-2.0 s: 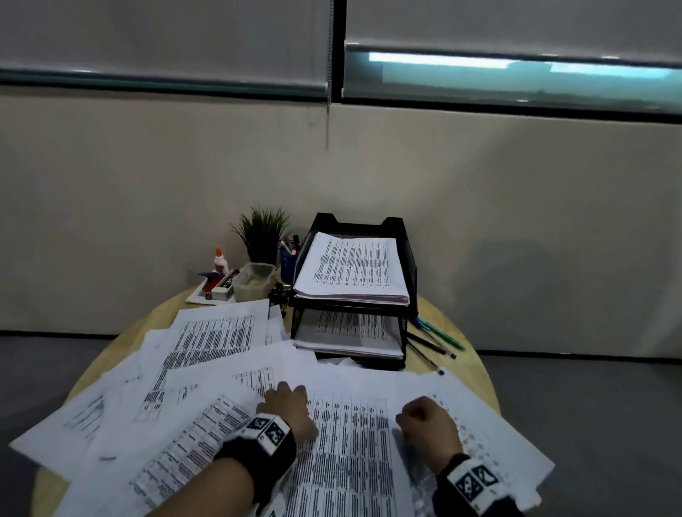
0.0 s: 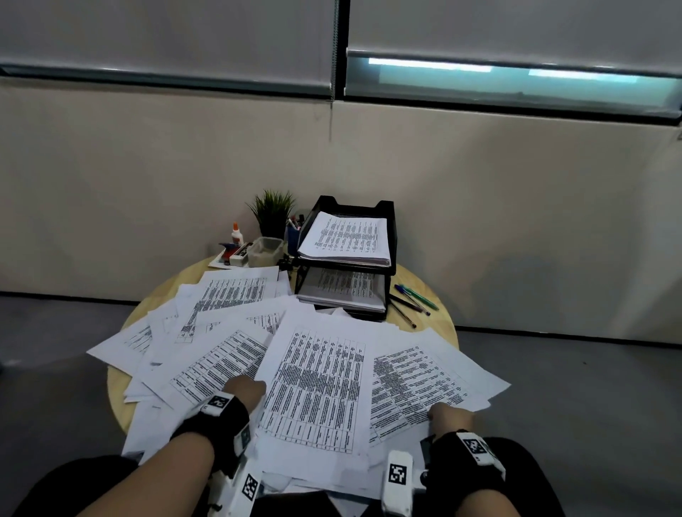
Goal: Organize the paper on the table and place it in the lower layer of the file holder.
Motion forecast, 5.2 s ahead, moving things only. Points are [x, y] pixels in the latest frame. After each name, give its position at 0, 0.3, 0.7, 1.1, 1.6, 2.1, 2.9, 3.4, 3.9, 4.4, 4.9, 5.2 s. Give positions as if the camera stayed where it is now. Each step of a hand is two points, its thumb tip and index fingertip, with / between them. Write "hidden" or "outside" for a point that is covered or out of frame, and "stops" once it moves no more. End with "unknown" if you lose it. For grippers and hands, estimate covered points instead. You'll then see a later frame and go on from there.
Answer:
stack of printed paper sheets: [318, 389] [316, 390] [301, 393] [292, 390] [289, 391] [340, 353] [310, 392] [300, 383] [297, 381] [288, 379] [327, 394] [314, 393]
left hand: [255, 386]/[253, 394] [258, 397]/[251, 401] [247, 394]/[243, 404] [244, 404]/[245, 402] [247, 408]/[245, 411] [236, 385]/[228, 406] [259, 414]/[259, 398] [236, 406]/[241, 390] [236, 407]/[241, 389] [241, 409]/[246, 394] [243, 407]/[250, 395] [263, 406]/[262, 387]
right hand: [429, 415]/[439, 419] [422, 399]/[433, 403] [422, 389]/[421, 392] [447, 348]/[440, 350] [477, 236]/[470, 207] [401, 317]/[396, 305] [367, 397]/[376, 391] [382, 401]/[387, 398] [406, 365]/[401, 364] [450, 296]/[448, 299] [380, 394]/[382, 379] [359, 400]/[362, 388]

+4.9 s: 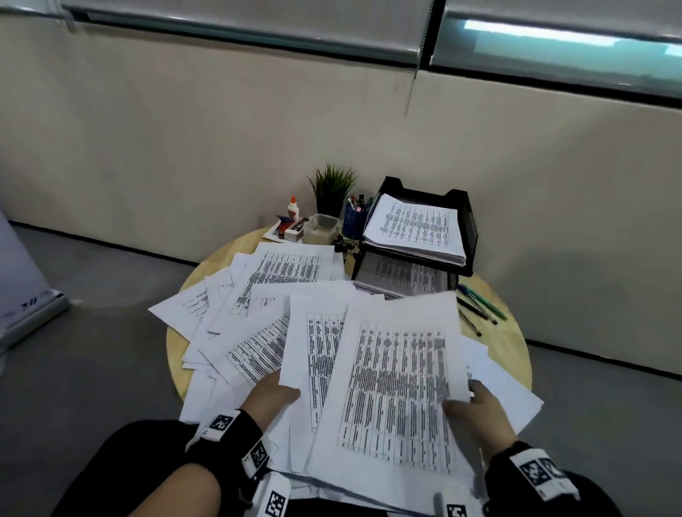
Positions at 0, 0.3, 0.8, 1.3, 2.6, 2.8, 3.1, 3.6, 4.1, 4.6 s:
stack of printed paper sheets: [384, 394] [370, 390] [376, 385] [379, 398] [380, 395] [379, 397] [353, 377] [359, 389] [348, 395] [349, 388]
left hand: [300, 396]/[306, 383] [321, 399]/[317, 376] [329, 393]/[324, 369] [265, 366]/[213, 367] [191, 286]/[178, 298] [245, 310]/[228, 314] [297, 360]/[281, 365] [324, 380]/[314, 380] [301, 405]/[305, 391] [321, 402]/[317, 368]
right hand: [447, 408]/[448, 391] [422, 410]/[424, 396] [415, 414]/[412, 402] [435, 419]/[432, 409] [444, 420]/[436, 399] [441, 418]/[440, 397] [436, 419]/[428, 404] [421, 413]/[415, 394] [426, 409]/[424, 398] [414, 403]/[422, 392]

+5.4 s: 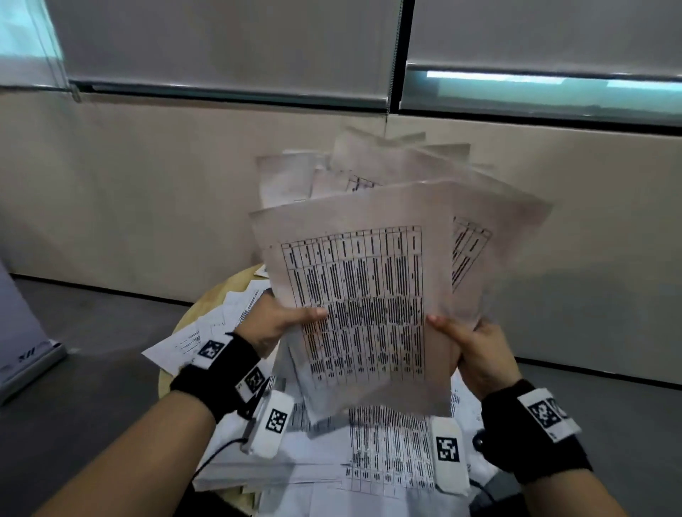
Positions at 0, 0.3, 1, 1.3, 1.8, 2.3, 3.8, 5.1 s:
stack of printed paper sheets: [368, 293] [371, 327] [371, 328] [380, 305] [385, 323] [382, 328] [378, 359] [389, 310]
left hand: [332, 312]/[320, 306] [340, 329]/[324, 306] [335, 300]/[327, 293] [305, 243]/[323, 249] [347, 248]/[336, 246] [353, 332]/[345, 320] [349, 393]/[340, 376] [350, 320]/[349, 313]
right hand: [433, 321]/[430, 302] [412, 339]/[416, 322] [402, 319]/[409, 304] [427, 291]/[430, 280] [423, 295]/[428, 281] [401, 345]/[410, 324] [401, 408]/[406, 407] [423, 339]/[419, 333]

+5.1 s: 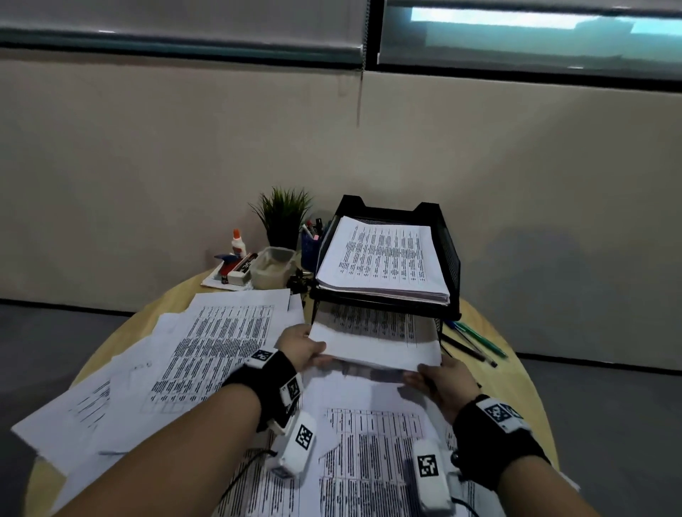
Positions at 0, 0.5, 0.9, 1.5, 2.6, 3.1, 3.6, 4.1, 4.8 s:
stack of printed paper sheets: [368, 458] [368, 458] [368, 458] [379, 512] [393, 485] [366, 498] [368, 494] [371, 468] [372, 479]
left hand: [324, 350]/[322, 338] [322, 330]/[315, 337] [315, 399]/[308, 388] outside/[281, 485] [279, 507]/[285, 506] outside [332, 515]/[321, 474] [269, 459]/[258, 392] [319, 486]/[326, 448]
right hand: [423, 372]/[418, 364] [416, 357]/[427, 359] [419, 435]/[428, 444] outside/[464, 513] outside [438, 500]/[428, 503] outside/[421, 516] outside/[435, 501] [432, 511]/[420, 495]

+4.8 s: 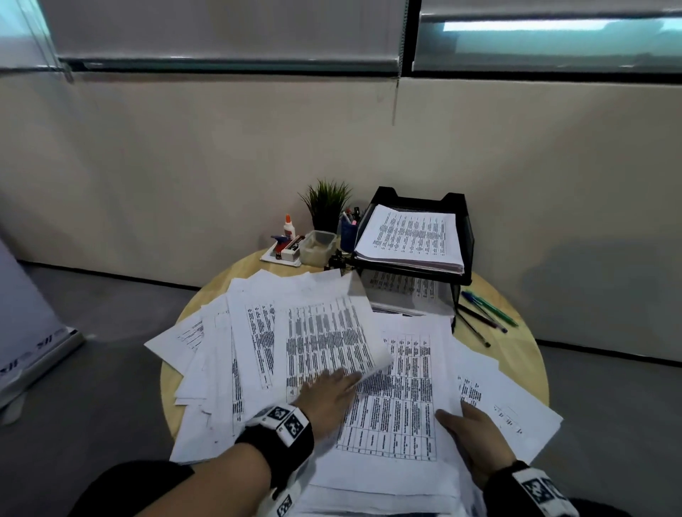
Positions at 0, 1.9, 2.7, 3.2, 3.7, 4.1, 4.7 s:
stack of printed paper sheets: [394, 400] [385, 404] [380, 404] [379, 414] [370, 406] [384, 395] [368, 374]
left hand: [355, 389]/[360, 370] [275, 372]/[269, 376] [236, 327]/[232, 317] [276, 390]/[266, 376] [316, 439]/[301, 428] [323, 401]/[295, 404] [330, 365]/[327, 351]
right hand: [438, 418]/[430, 408] [439, 452]/[443, 442] [430, 447]/[438, 443] [442, 453]/[443, 436] [443, 419]/[441, 423] [432, 438]/[423, 420] [421, 416]/[414, 386]

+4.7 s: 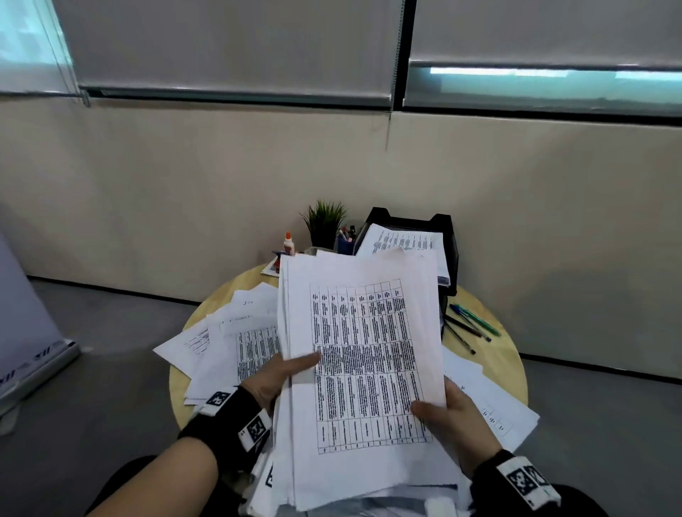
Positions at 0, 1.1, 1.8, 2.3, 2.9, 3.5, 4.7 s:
stack of printed paper sheets: [364, 371] [382, 336] [382, 337] [388, 333] [386, 339] [387, 369] [396, 308]
left hand: [333, 358]/[328, 350] [349, 306]/[341, 293] [350, 355]/[332, 344] [359, 367]/[336, 355] [345, 379]/[339, 366] [319, 432]/[345, 403] [356, 311]/[351, 309]
right hand: [412, 408]/[406, 382] [412, 328]/[417, 308] [401, 360]/[409, 346] [400, 372]/[406, 359] [405, 390]/[408, 388] [406, 410]/[417, 411] [426, 327]/[435, 325]

